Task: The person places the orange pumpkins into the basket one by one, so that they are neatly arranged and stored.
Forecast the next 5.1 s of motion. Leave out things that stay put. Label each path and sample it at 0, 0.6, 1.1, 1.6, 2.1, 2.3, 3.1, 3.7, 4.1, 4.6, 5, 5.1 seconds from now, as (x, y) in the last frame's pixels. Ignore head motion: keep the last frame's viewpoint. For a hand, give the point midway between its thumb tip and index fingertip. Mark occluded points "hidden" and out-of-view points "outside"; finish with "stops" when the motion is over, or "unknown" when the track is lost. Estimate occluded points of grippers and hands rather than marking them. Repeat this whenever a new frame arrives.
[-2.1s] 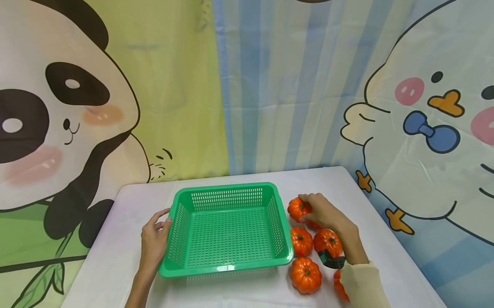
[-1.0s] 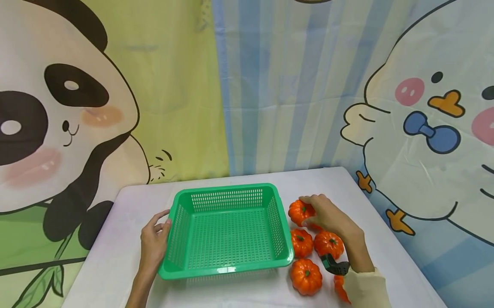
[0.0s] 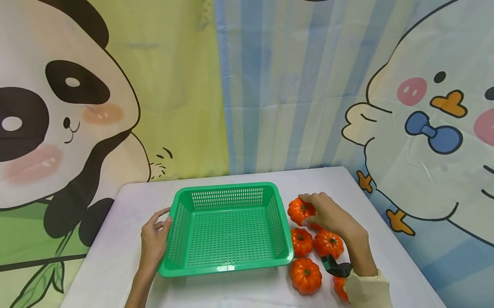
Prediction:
small orange pumpkin: (300, 211) (300, 212) (296, 213) (291, 216) (285, 217) (283, 217) (276, 220) (267, 226) (264, 229) (257, 233) (249, 236) (248, 236)
right hand: (298, 212) (297, 214) (294, 214) (288, 217) (282, 219) (280, 220) (273, 221) (264, 228) (260, 230) (252, 235) (245, 240) (244, 239)

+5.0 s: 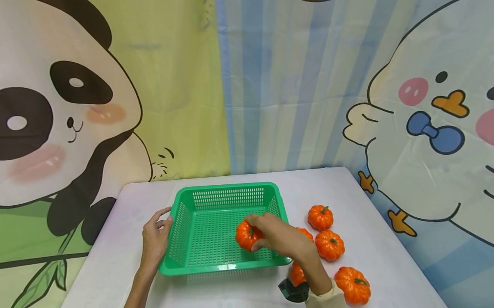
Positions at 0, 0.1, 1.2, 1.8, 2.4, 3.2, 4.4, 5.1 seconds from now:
small orange pumpkin: (249, 235) (248, 235) (237, 240) (230, 244) (222, 246) (217, 248) (206, 252) (200, 252)
right hand: (245, 239) (244, 239) (232, 244) (225, 247) (217, 250) (213, 257) (202, 257) (196, 258)

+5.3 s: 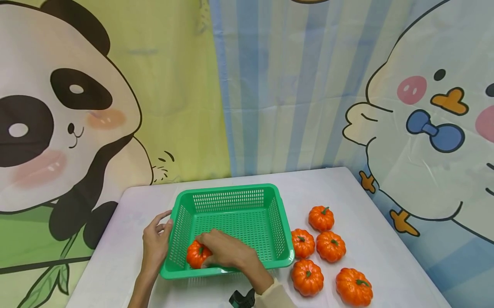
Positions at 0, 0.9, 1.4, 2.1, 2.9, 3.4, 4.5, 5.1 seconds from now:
right hand: (196, 262) (193, 264) (194, 264) (193, 264) (193, 263) (196, 258) (219, 232) (248, 218)

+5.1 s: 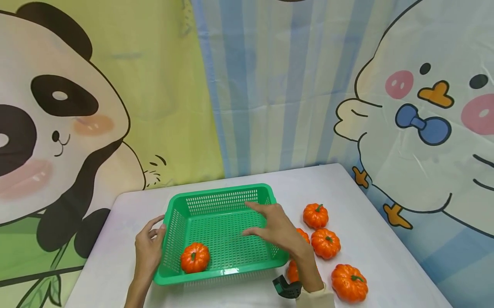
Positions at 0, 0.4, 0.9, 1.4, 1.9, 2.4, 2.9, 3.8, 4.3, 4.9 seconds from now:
right hand: (241, 219) (265, 212) (297, 206) (313, 209) (316, 212) (317, 214) (317, 216) (313, 212) stops

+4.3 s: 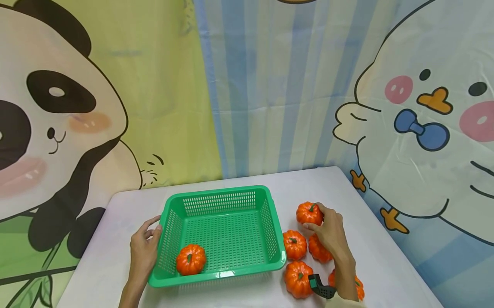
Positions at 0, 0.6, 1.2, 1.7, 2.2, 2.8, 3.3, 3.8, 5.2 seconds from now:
small orange pumpkin: (310, 215) (309, 213) (306, 210) (299, 210) (292, 209) (285, 209) (280, 210) (272, 210) (246, 216)
right hand: (310, 214) (309, 212) (305, 210) (298, 209) (291, 208) (284, 209) (278, 209) (270, 209) (244, 216)

